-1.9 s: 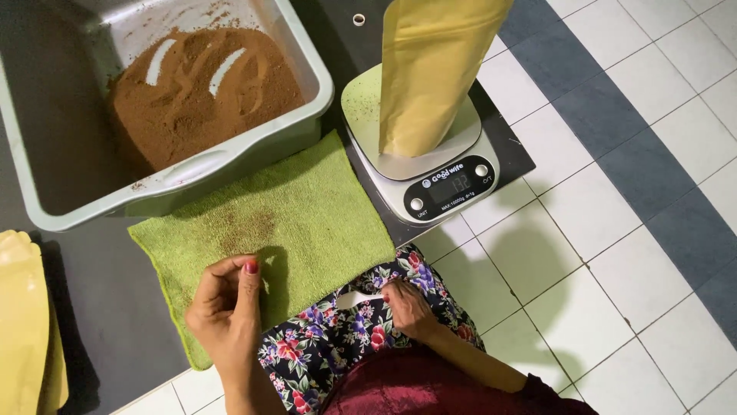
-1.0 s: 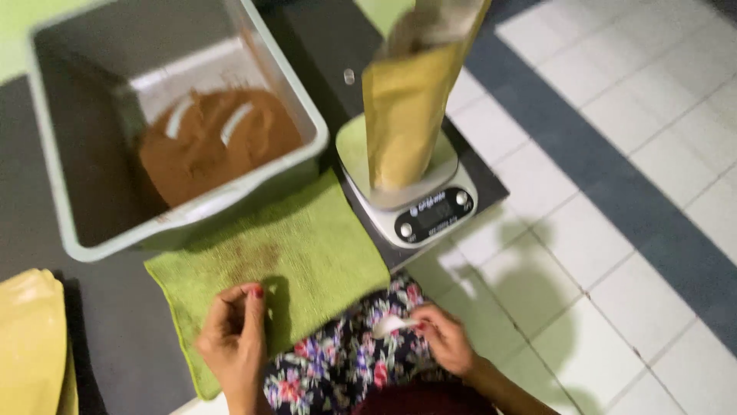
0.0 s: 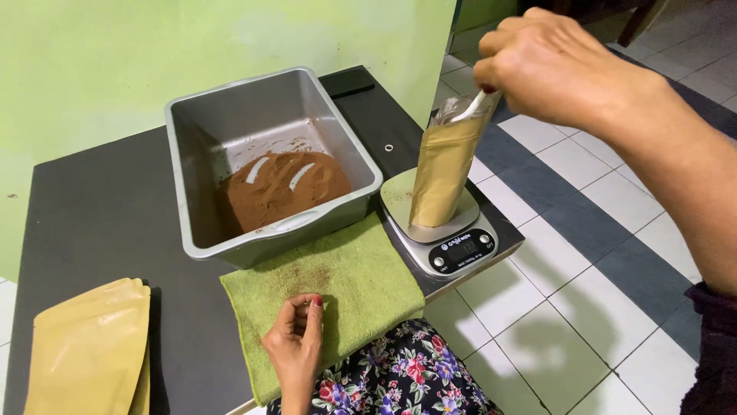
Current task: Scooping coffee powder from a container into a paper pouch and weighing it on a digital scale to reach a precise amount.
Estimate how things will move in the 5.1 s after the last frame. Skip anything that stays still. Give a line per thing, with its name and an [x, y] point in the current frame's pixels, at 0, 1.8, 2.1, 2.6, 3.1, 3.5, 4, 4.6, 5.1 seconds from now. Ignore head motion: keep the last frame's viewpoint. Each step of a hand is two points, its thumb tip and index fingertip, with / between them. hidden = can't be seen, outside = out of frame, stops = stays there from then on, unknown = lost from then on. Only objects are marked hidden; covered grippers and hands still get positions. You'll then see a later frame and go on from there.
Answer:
white plastic spoon: [470, 108] hidden hidden hidden [367, 83] [324, 267] [329, 269] [327, 180] [355, 180]

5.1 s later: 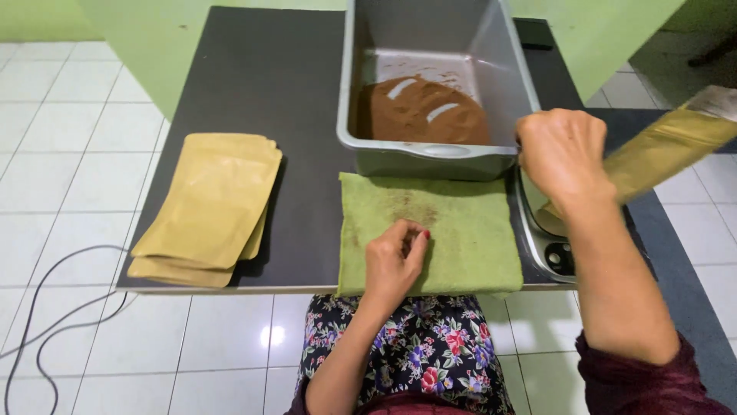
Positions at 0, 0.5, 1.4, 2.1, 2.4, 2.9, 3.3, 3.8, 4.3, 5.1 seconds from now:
white plastic spoon: [528, 130] [540, 142] stops
open kraft paper stand-up pouch: [651, 153] [632, 160] [567, 194] [453, 203] [446, 197] [432, 205] [434, 206] [436, 205] [446, 205] [440, 200]
left hand: [422, 235]/[422, 233] [418, 235]/[420, 230] [408, 221]/[400, 201] [388, 223]/[390, 195] [445, 249]/[398, 190] [441, 259]/[395, 197] [447, 268]/[415, 208] [435, 266]/[417, 217] [432, 268]/[414, 216] [443, 264]/[426, 226]
right hand: [539, 143]/[537, 145] [731, 108]/[725, 79] [663, 133]/[669, 133] [490, 175]/[516, 155] [478, 233]/[499, 190] [436, 255]/[463, 195] [439, 260]/[456, 203] [436, 263]/[447, 222] [438, 270]/[448, 223] [437, 260]/[451, 217]

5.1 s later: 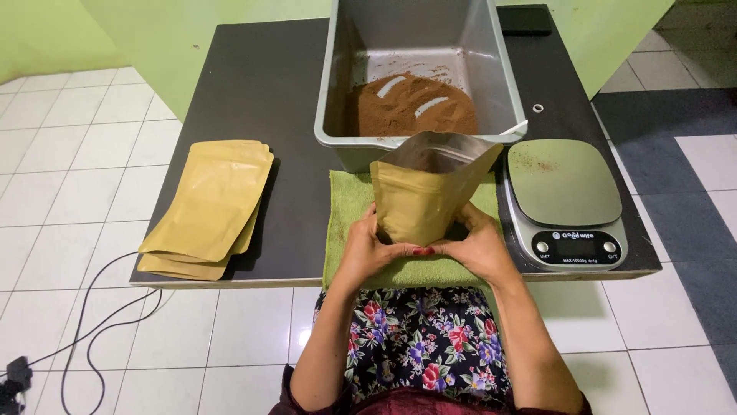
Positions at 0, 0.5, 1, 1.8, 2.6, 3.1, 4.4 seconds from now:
left hand: [425, 256]/[409, 219] [425, 249]/[409, 213] [421, 242]/[404, 201] [416, 234]/[405, 200] [420, 222]/[408, 204] [406, 205]/[399, 207] [383, 214]/[381, 215]
right hand: [423, 253]/[436, 210] [426, 248]/[440, 210] [435, 239]/[446, 212] [434, 227]/[445, 201] [422, 220]/[434, 207] [431, 206]/[439, 197] [452, 206]/[455, 207]

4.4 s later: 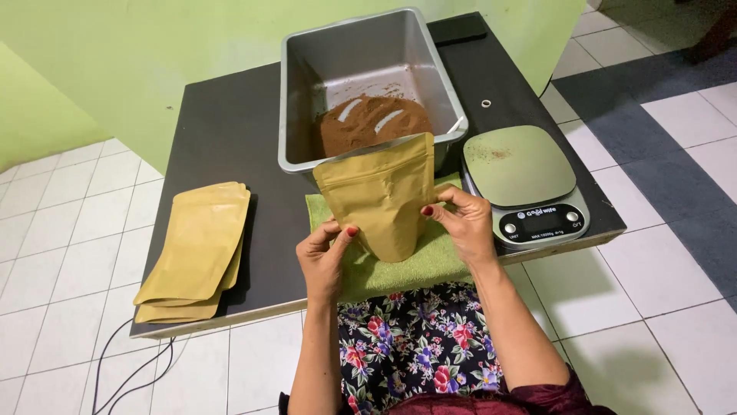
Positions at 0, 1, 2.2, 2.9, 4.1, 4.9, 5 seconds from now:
open kraft paper stand-up pouch: [382, 197] [391, 208] [385, 170] [376, 173] [379, 175] [385, 179] [386, 176]
left hand: [356, 227]/[354, 229] [365, 222]/[354, 227] [400, 247]/[349, 190] [398, 247]/[356, 199] [397, 246]/[362, 207] [389, 239]/[372, 218] [388, 238]/[372, 217]
right hand: [420, 208]/[423, 208] [414, 218]/[423, 215] [394, 229]/[405, 196] [383, 236]/[396, 202] [390, 233]/[399, 205] [398, 219]/[404, 203] [398, 217]/[404, 202]

